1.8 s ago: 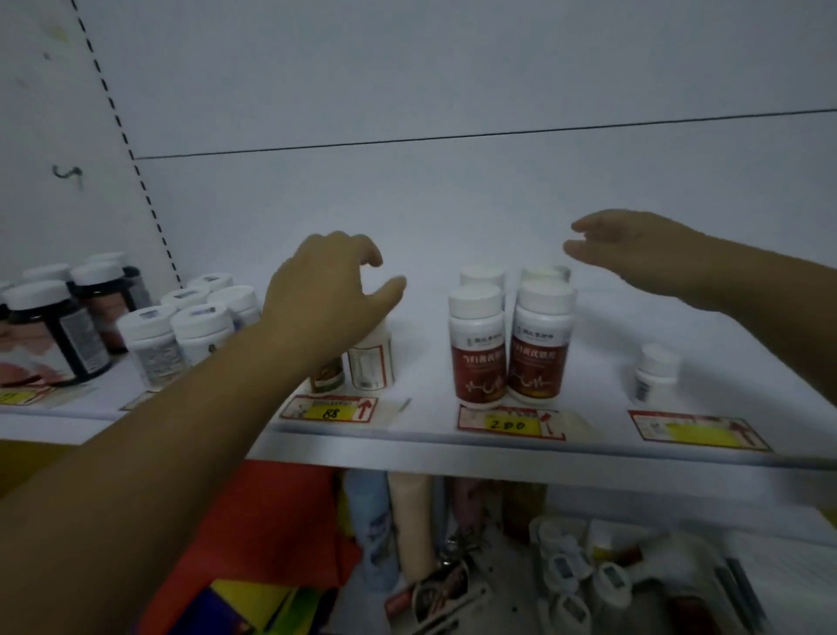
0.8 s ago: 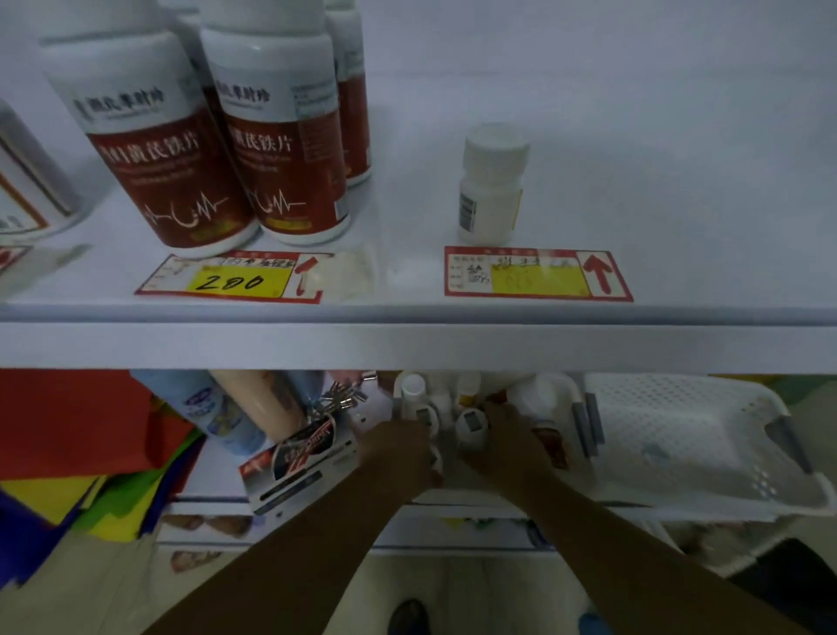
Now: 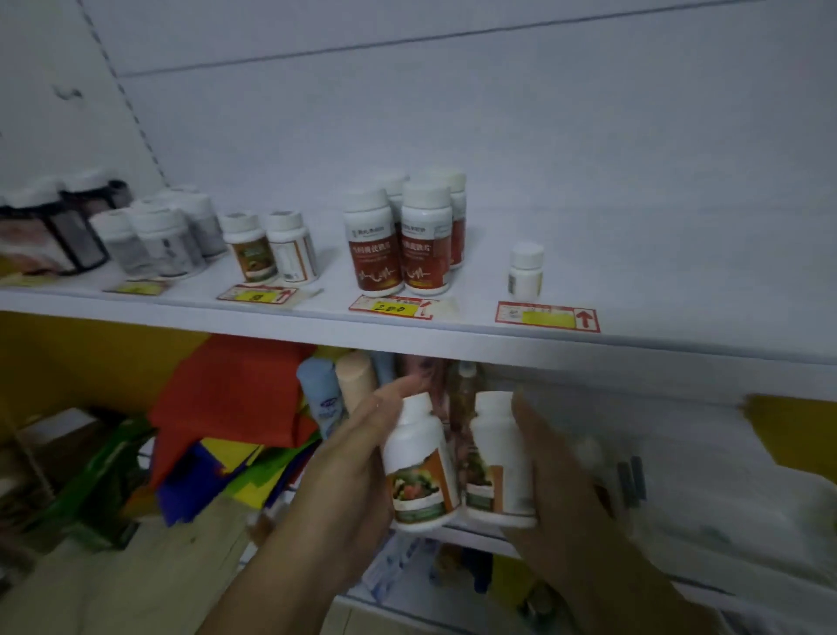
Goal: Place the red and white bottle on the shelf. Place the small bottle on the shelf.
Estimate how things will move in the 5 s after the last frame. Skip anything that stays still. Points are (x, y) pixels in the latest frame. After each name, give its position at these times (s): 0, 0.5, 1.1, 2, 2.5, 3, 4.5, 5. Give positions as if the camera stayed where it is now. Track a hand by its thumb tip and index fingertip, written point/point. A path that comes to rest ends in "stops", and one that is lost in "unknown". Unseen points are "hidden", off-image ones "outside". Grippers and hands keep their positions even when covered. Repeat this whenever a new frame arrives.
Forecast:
white bottle with orange and green label: (418, 465) (71, 129) (253, 211) (263, 209) stops
white bottle with orange and green label: (498, 461) (214, 179) (298, 205) (312, 228) stops
red and white bottle: hidden hidden hidden (555, 468) (570, 445) (543, 453) (355, 204) (392, 146)
red and white bottle: (589, 489) (589, 489) (589, 489) (589, 489) (585, 502) hidden (452, 192) (486, 169)
left hand: (419, 391)/(435, 383) (35, 69)/(88, 50) (268, 199)/(269, 189) (489, 441)/(493, 442) (557, 460)/(555, 435) (551, 446)/(544, 432) (348, 140)/(389, 149) (403, 137)/(399, 131)
right hand: (507, 404)/(463, 403) (158, 104)/(225, 144) (285, 201)/(300, 203) (604, 512)/(593, 516) (590, 491)/(585, 487) (561, 490)/(582, 472) (394, 109)/(390, 146) (461, 163)/(462, 139)

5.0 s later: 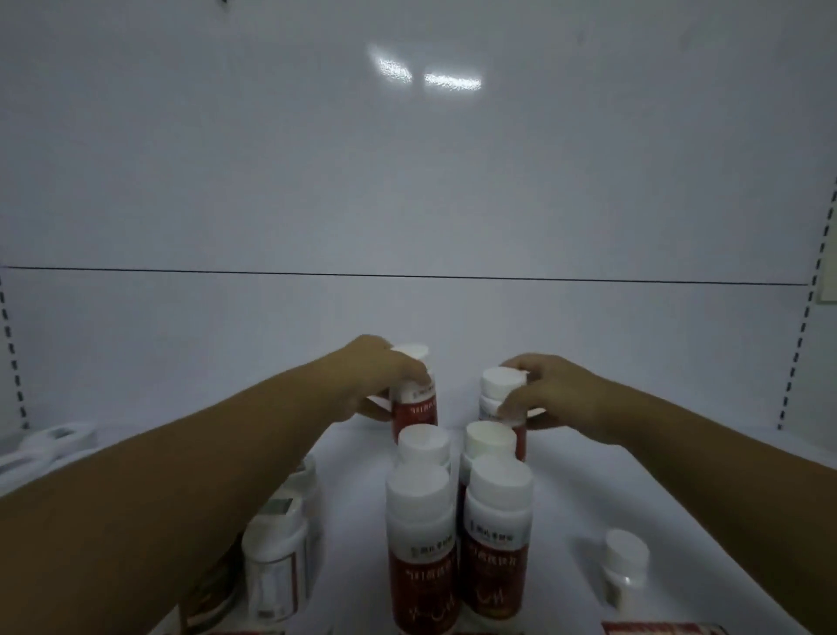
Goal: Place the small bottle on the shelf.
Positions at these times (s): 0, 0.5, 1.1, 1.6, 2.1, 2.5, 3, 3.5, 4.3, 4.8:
red and white bottle: (413, 390) (423, 420) stops
red and white bottle: (504, 407) (473, 439) stops
small white bottle with yellow label: hidden hidden outside outside outside outside (600, 440) (566, 512) stops
small white bottle with yellow label: hidden hidden hidden hidden outside outside (671, 564) (660, 570) stops
left hand: (430, 383)/(413, 368) (445, 352)/(444, 337) outside unknown
right hand: (498, 414)/(488, 383) (525, 373)/(525, 361) outside outside outside outside (668, 548)/(641, 503) (816, 588)/(800, 562) outside outside

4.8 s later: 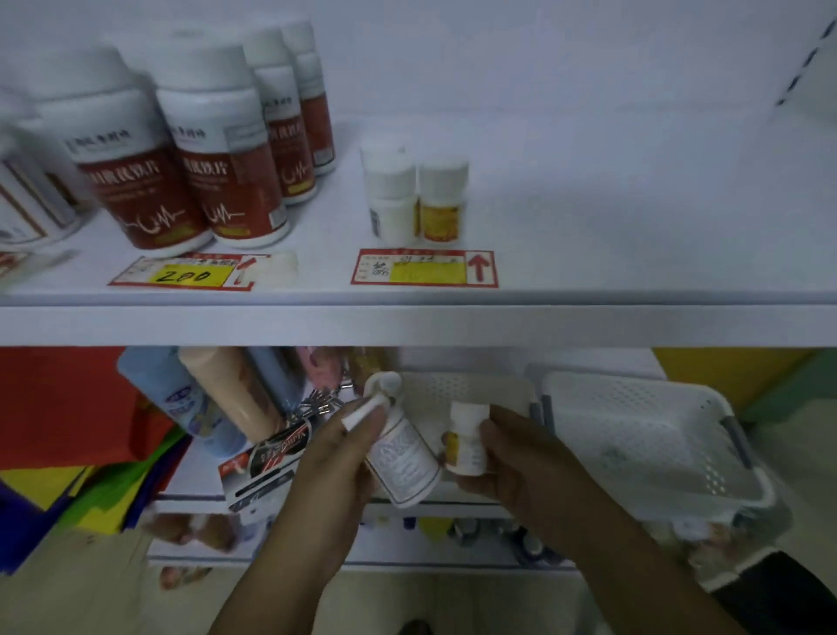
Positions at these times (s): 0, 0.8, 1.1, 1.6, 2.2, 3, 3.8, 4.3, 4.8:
white bottle with orange and green label: (394, 453) (273, 173) (252, 119) (84, 212) hidden outside outside stops
small white bottle with yellow label: (467, 439) (471, 123) (445, 144) hidden hidden hidden (448, 145) stops
small white bottle with yellow label: (387, 385) (387, 385) (387, 385) (387, 385) (387, 385) (387, 385) (387, 385) (368, 392) (347, 399)
left hand: (395, 415)/(404, 397) (196, 58)/(286, 38) (186, 34)/outside unknown
right hand: (482, 427)/(450, 421) (473, 104)/(455, 83) (442, 144)/(420, 128) unknown

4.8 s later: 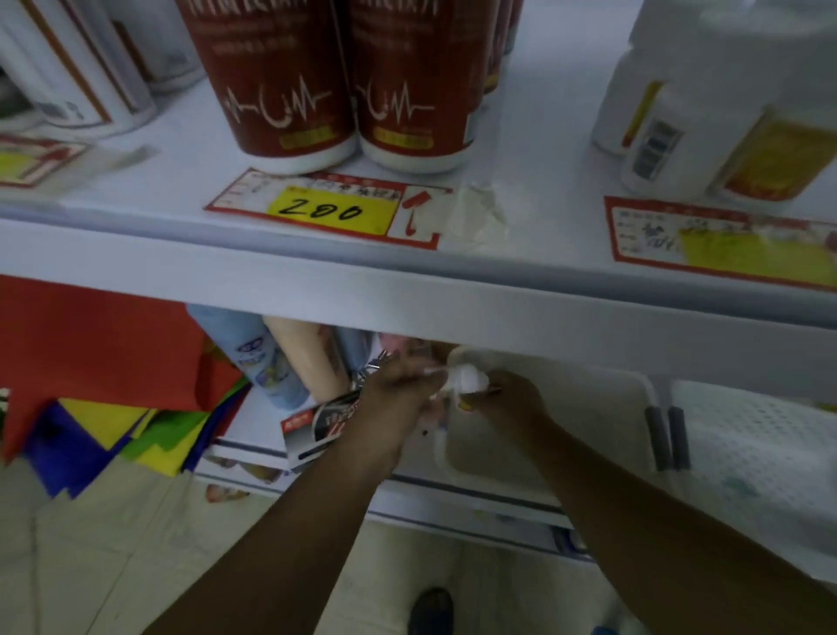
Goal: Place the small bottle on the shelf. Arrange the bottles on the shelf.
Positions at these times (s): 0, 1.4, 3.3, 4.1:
small white bottle with yellow label: (442, 380) outside hidden hidden
small white bottle with yellow label: (469, 386) outside hidden hidden
left hand: (442, 375)/(449, 370) outside unknown
right hand: (460, 396)/(468, 388) outside outside outside

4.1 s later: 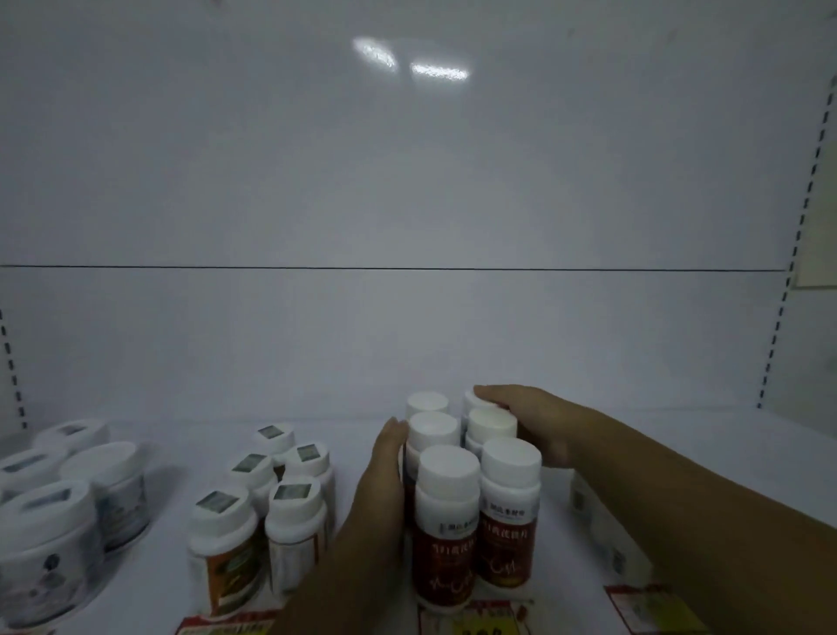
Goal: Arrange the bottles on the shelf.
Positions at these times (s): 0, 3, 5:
left hand: (413, 423)/(461, 435) (215, 492)/(207, 410) outside
right hand: (469, 390)/(464, 414) (217, 375)/(251, 362) outside

